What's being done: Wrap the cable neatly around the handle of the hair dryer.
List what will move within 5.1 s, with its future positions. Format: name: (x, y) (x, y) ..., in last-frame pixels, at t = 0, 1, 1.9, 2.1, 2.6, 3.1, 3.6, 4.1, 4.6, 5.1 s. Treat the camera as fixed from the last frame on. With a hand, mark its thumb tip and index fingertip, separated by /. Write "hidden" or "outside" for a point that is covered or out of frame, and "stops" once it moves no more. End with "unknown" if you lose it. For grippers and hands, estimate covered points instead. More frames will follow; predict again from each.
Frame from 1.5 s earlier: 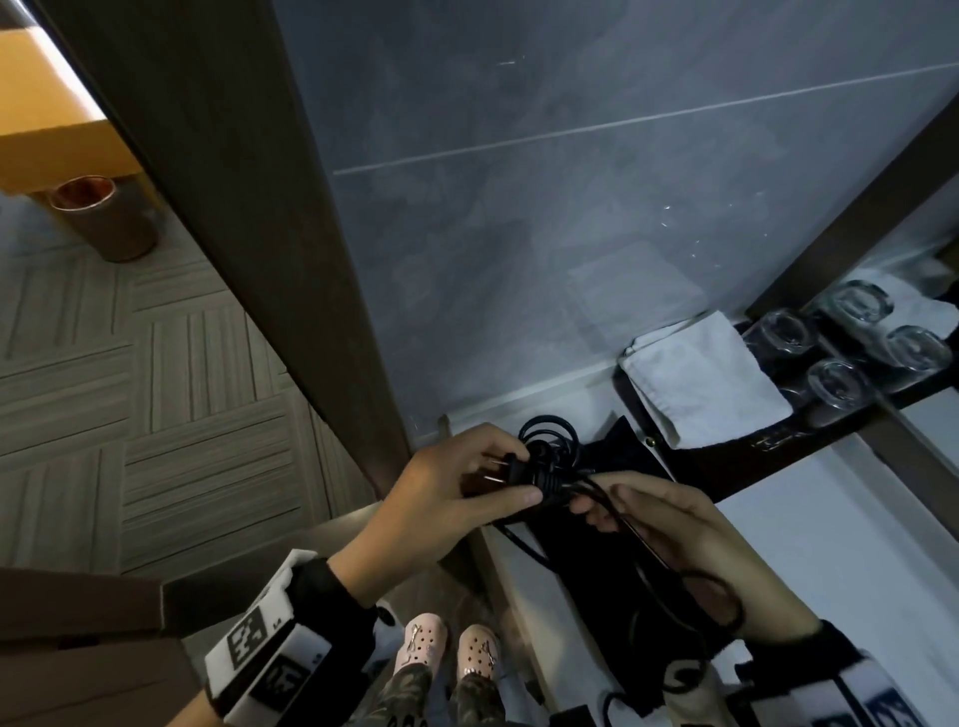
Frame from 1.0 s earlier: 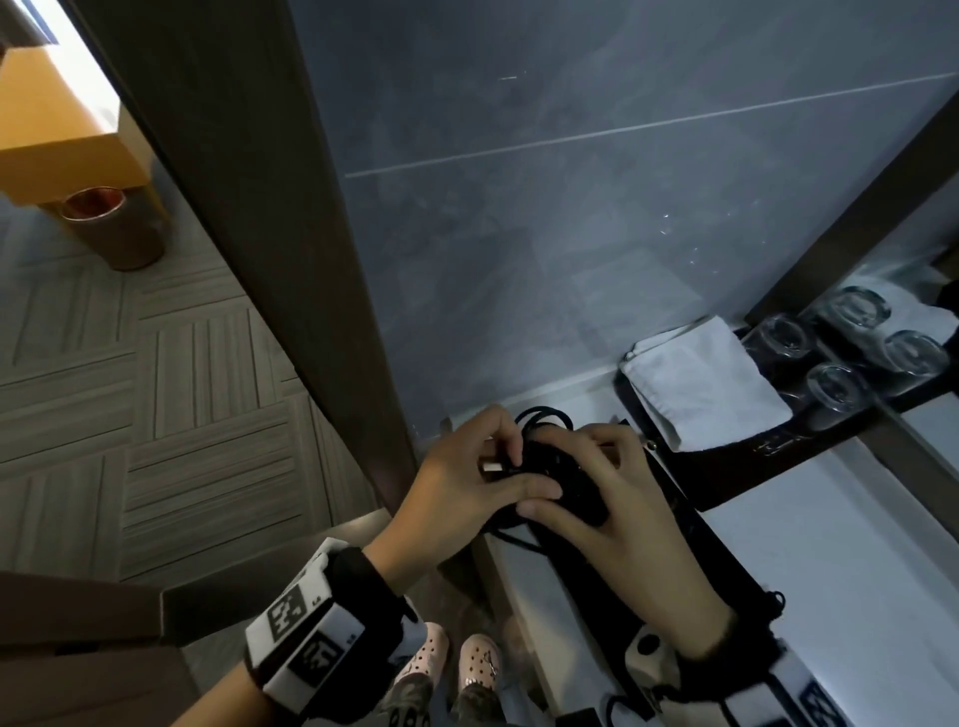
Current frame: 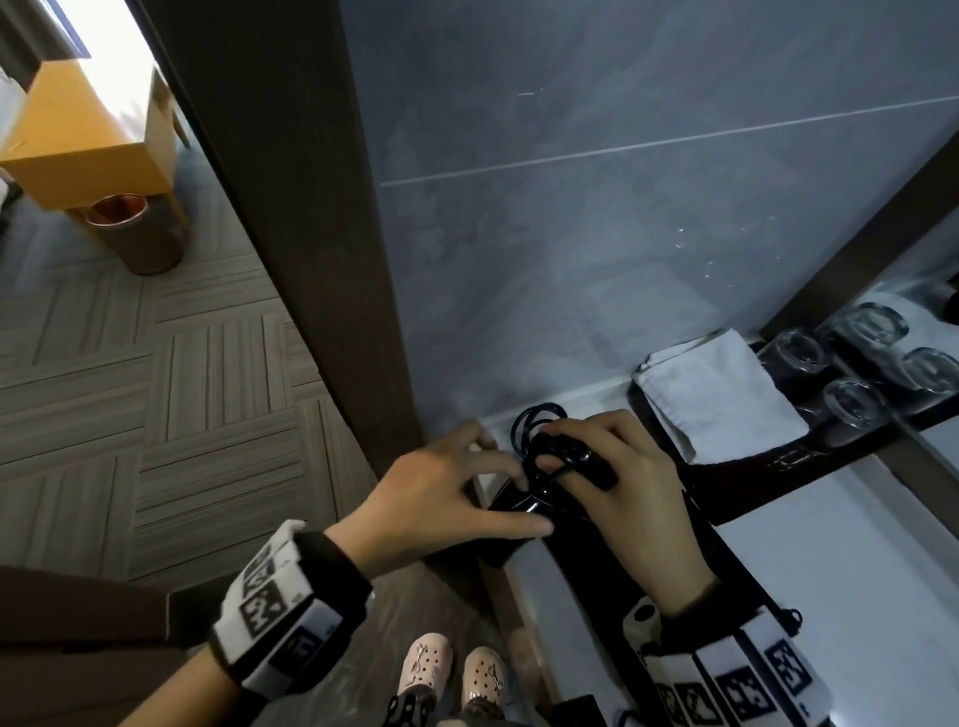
black hair dryer with cord: (551, 480) (549, 484) (556, 482) (562, 488) (545, 478) (554, 460) (548, 440) (545, 421) (559, 433) (559, 438)
left hand: (545, 528)/(524, 492) (465, 504)/(499, 476) (407, 454)/(423, 456) (373, 453)/(391, 450) (488, 448)/(492, 461) (521, 436)/(537, 448) (400, 378)/(419, 387) (505, 467)/(500, 487) (551, 510)/(541, 511) (522, 435)/(507, 385)
right hand: (550, 468)/(544, 428) (565, 455)/(571, 421) (620, 425)/(624, 438) (653, 442)/(649, 465) (578, 429)/(590, 382) (550, 479)/(573, 378) (550, 384)/(569, 347) (588, 374)/(527, 416) (630, 381)/(590, 402) (614, 422)/(623, 470)

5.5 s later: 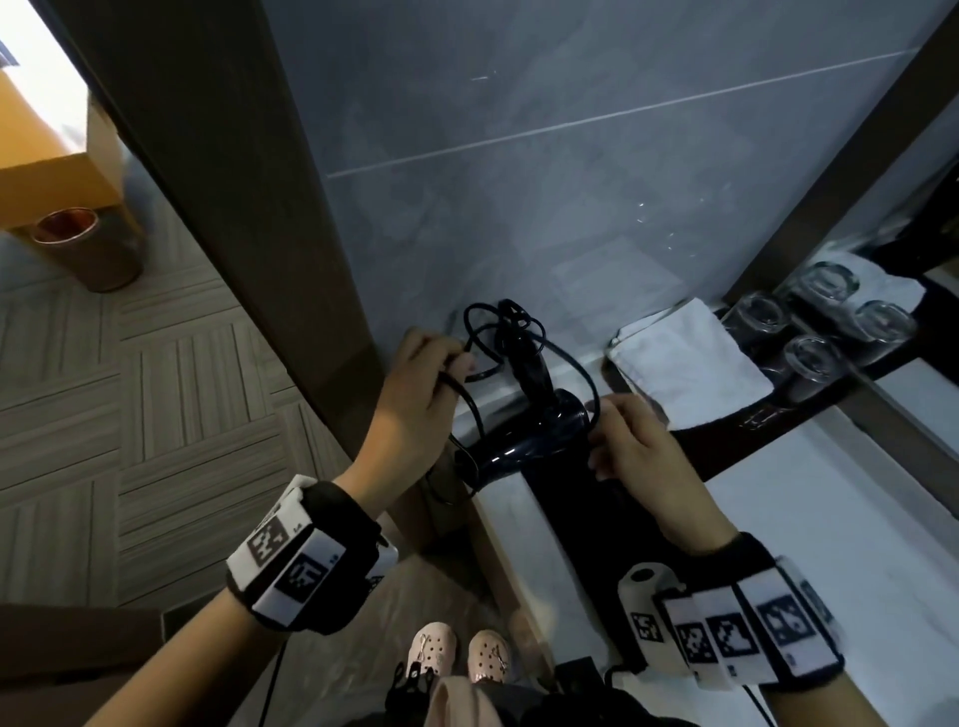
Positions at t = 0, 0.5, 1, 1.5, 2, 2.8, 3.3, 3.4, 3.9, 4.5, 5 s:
black hair dryer with cord: (533, 420) (527, 401) (536, 418) (546, 437) (530, 452) (500, 477) (508, 478) (510, 479) (505, 495) (523, 508) (466, 449)
left hand: (463, 354)/(470, 368) (534, 514)/(562, 509) (523, 512)/(569, 505) (570, 405)/(566, 373) (551, 417)/(550, 384) (542, 429)/(531, 384) (561, 451)/(532, 407) (560, 452)/(533, 416) (527, 475)/(528, 431) (519, 501)/(548, 460) (482, 427)/(475, 397)
right hand: (596, 401)/(581, 413) (588, 353)/(497, 414) (570, 393)/(566, 395) (614, 437)/(610, 433) (685, 396)/(684, 394) (605, 388)/(605, 351) (531, 464)/(551, 461) (542, 462)/(549, 462) (662, 334)/(655, 324) (563, 360)/(560, 365) (570, 449)/(578, 487)

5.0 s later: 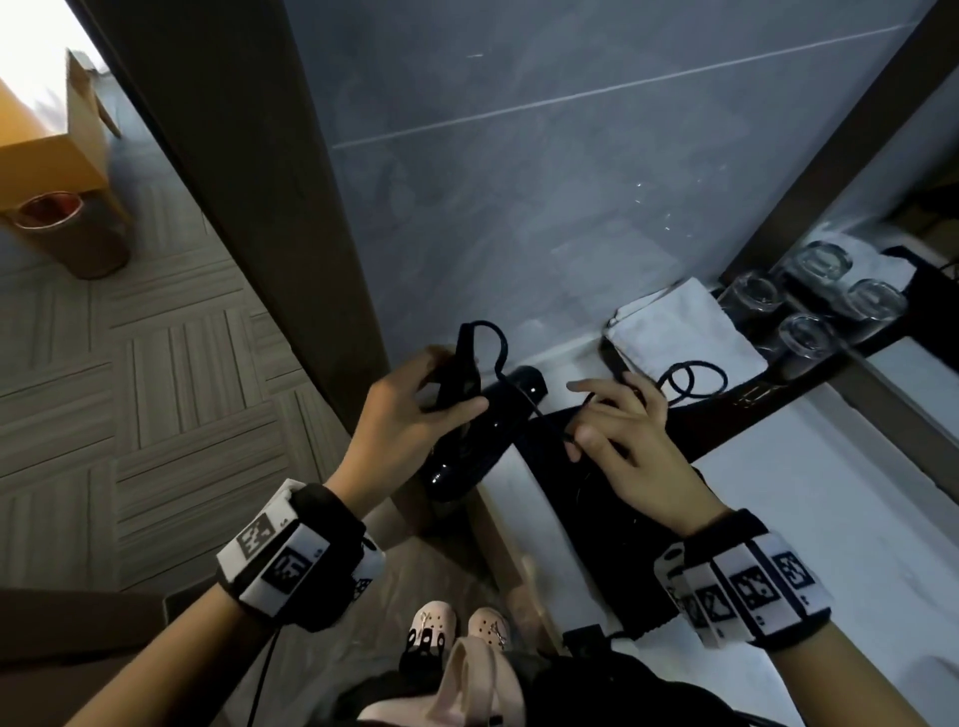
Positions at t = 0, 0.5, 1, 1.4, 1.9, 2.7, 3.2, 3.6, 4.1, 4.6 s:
black hair dryer with cord: (470, 423) (501, 438) (488, 426) (510, 417) (564, 430) (513, 415) (524, 448) (499, 452) (484, 460) (465, 479)
left hand: (486, 400)/(480, 371) (525, 392)/(487, 376) (498, 354)/(462, 366) (546, 362)/(513, 391) (487, 413)/(491, 404) (494, 482)/(475, 375) (513, 492)/(491, 421) (536, 458)/(522, 349) (510, 466)/(507, 389) (492, 489)/(503, 416)
right hand: (572, 421)/(580, 459) (573, 390)/(571, 401) (570, 453)/(575, 418) (494, 435)/(532, 397) (582, 432)/(577, 400) (569, 406)/(552, 422) (548, 407)/(548, 435) (514, 410)/(527, 450) (520, 467)/(516, 473) (674, 469)/(660, 466)

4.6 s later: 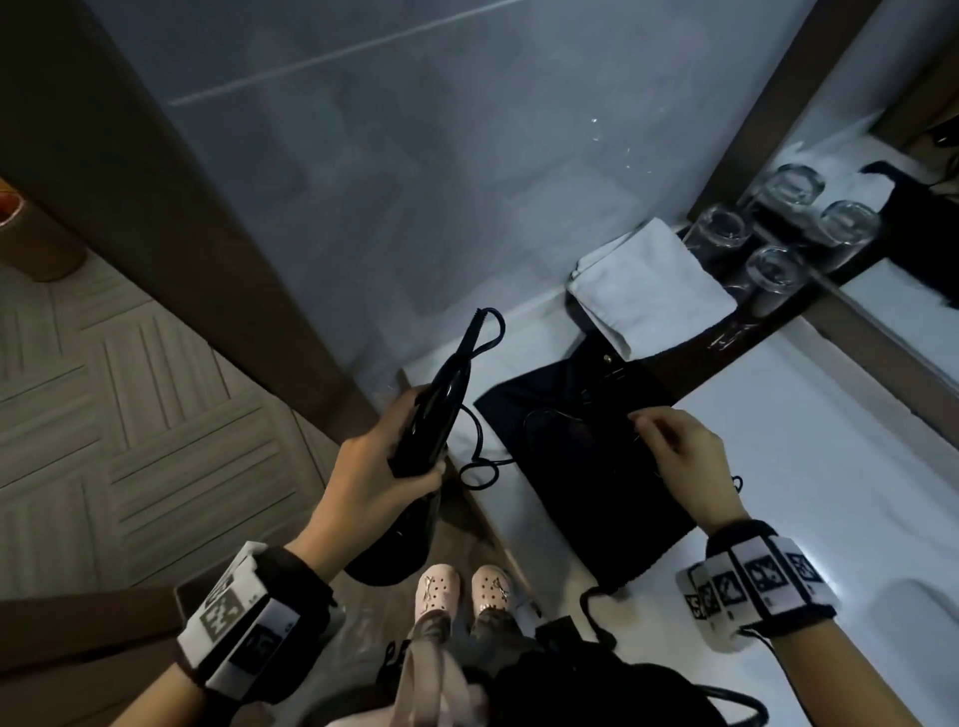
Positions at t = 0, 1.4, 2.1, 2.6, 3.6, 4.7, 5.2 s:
black hair dryer with cord: (420, 457) (399, 463) (434, 457) (404, 444) (371, 417) (338, 412) (397, 446)
left hand: (444, 465)/(444, 390) (430, 476)/(471, 426) (448, 487)/(451, 382) (422, 457)/(409, 364) (396, 413)/(358, 344) (374, 392)/(335, 338) (439, 465)/(485, 404)
right hand: (639, 423)/(626, 422) (458, 369)/(490, 399) (469, 408)/(460, 428) (527, 351)/(514, 392) (513, 423)/(511, 421) (509, 471)/(514, 454) (482, 323)/(487, 330)

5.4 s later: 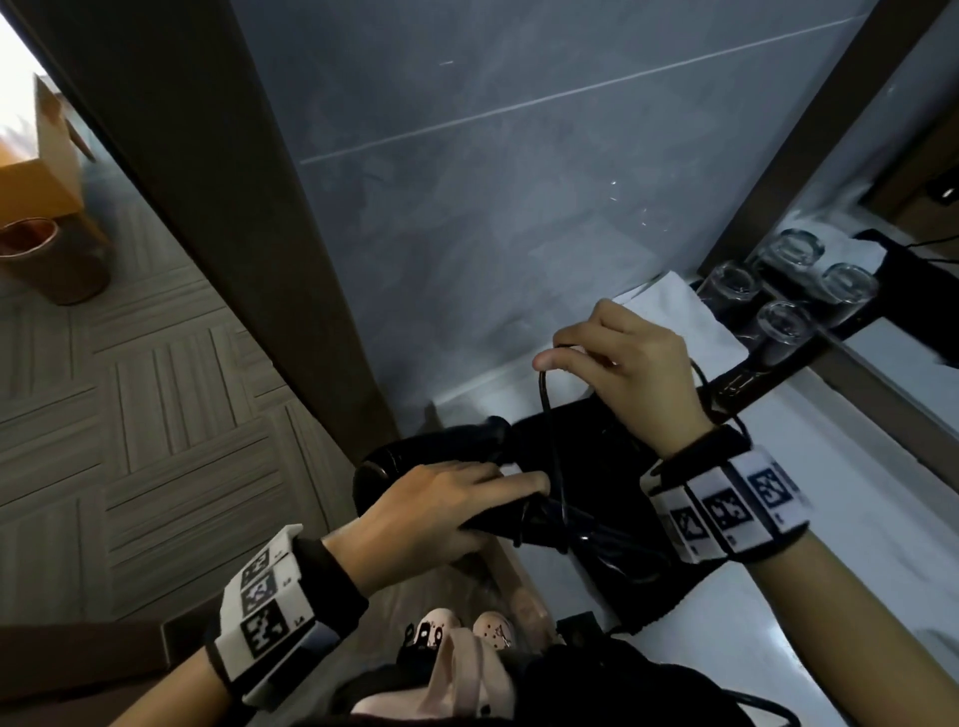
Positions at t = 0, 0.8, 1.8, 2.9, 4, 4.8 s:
black hair dryer with cord: (472, 487) (457, 438) (448, 443) (467, 469) (430, 481) (438, 477)
left hand: (493, 517)/(553, 462) (490, 427)/(460, 393) (470, 451)/(462, 387) (483, 488)/(482, 429) (457, 488)/(458, 435) (470, 464)/(435, 387)
right hand: (537, 353)/(554, 356) (509, 450)/(552, 494) (516, 498)/(543, 493) (602, 497)/(568, 477) (608, 407)/(609, 397) (612, 362)/(603, 339)

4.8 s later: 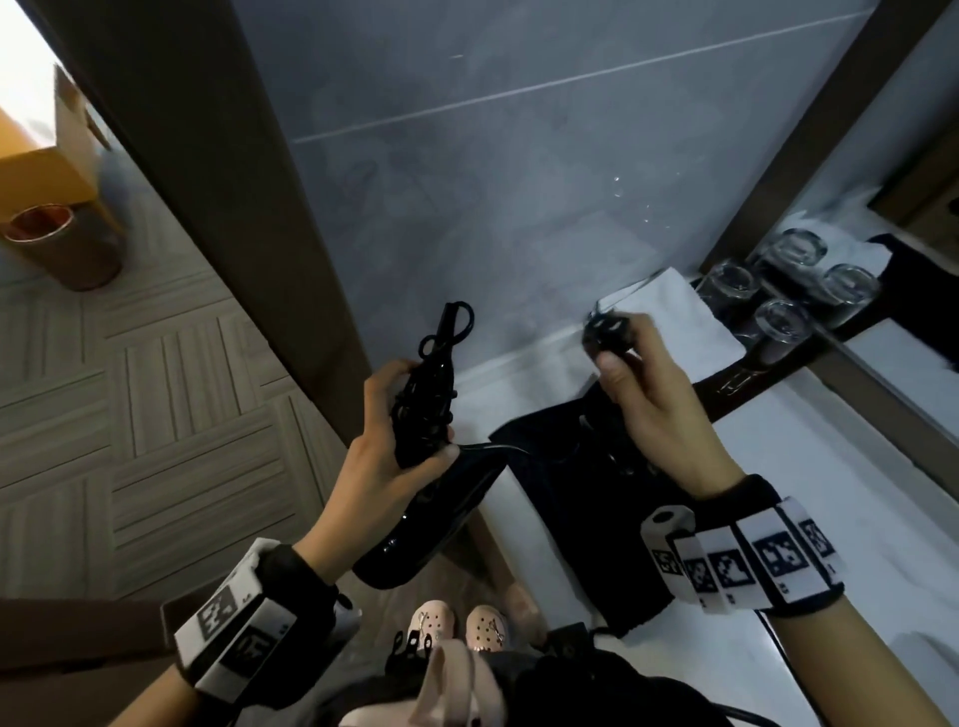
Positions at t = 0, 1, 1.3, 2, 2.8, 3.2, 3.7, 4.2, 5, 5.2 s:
black hair dryer with cord: (423, 457) (487, 432) (488, 441) (476, 438) (491, 448) (496, 443) (466, 460) (441, 465) (431, 467) (433, 467)
left hand: (456, 447)/(421, 368) (504, 461)/(498, 394) (500, 475)/(496, 402) (496, 456)/(487, 381) (505, 468)/(500, 399) (500, 470)/(508, 400) (475, 482)/(512, 436) (440, 486)/(460, 425) stops
right hand: (599, 350)/(589, 326) (552, 370)/(554, 382) (547, 382)/(549, 394) (558, 369)/(536, 369) (547, 415)/(542, 388) (531, 418)/(564, 339) (583, 366)/(599, 360) (591, 420)/(638, 338) (563, 398)/(573, 407) (617, 329)/(611, 331)

